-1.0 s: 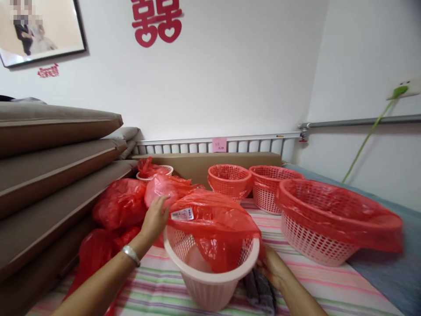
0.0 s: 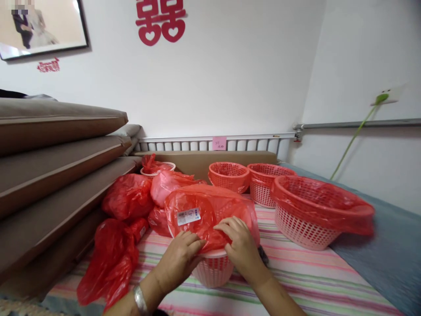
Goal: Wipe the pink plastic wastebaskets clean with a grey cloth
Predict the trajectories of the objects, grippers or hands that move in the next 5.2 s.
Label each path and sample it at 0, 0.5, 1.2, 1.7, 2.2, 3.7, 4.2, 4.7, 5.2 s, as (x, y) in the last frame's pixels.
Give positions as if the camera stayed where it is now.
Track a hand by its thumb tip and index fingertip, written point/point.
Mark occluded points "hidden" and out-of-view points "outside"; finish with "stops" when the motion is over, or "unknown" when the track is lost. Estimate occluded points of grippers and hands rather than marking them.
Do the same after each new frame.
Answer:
pink plastic wastebasket: (212, 250) (212, 250) (212, 250) (209, 242) (209, 235) hidden (211, 241) (206, 249) (207, 253)
red plastic bag: (212, 219) (215, 226) (215, 228) (209, 233) (211, 230) hidden (206, 233) (205, 239) (207, 241)
left hand: (206, 256)/(206, 247) (193, 242)/(195, 245) (190, 213)/(195, 205) (209, 255)/(212, 236) unknown
right hand: (233, 241)/(214, 229) (238, 268)/(224, 265) (242, 208)/(238, 203) (233, 193)/(227, 193) (220, 187)/(219, 189) unknown

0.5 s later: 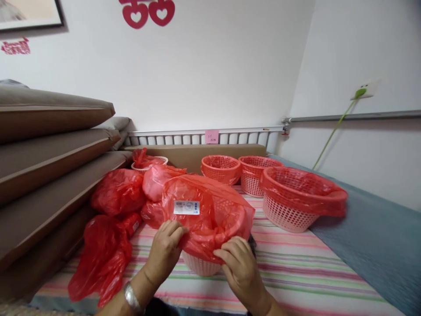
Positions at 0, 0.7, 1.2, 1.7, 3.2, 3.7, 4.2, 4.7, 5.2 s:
pink plastic wastebasket: (205, 241) (205, 241) (202, 233) (202, 226) hidden (203, 231) (198, 239) (199, 242) (196, 253)
red plastic bag: (207, 217) (206, 219) (202, 224) (204, 221) hidden (199, 224) (197, 230) (199, 231) (195, 246)
left hand: (185, 233)/(187, 236) (182, 205)/(187, 198) (201, 245)/(204, 227) unknown
right hand: (229, 254)/(215, 253) (233, 198)/(229, 194) (225, 185)/(219, 185) (212, 180)/(211, 182) unknown

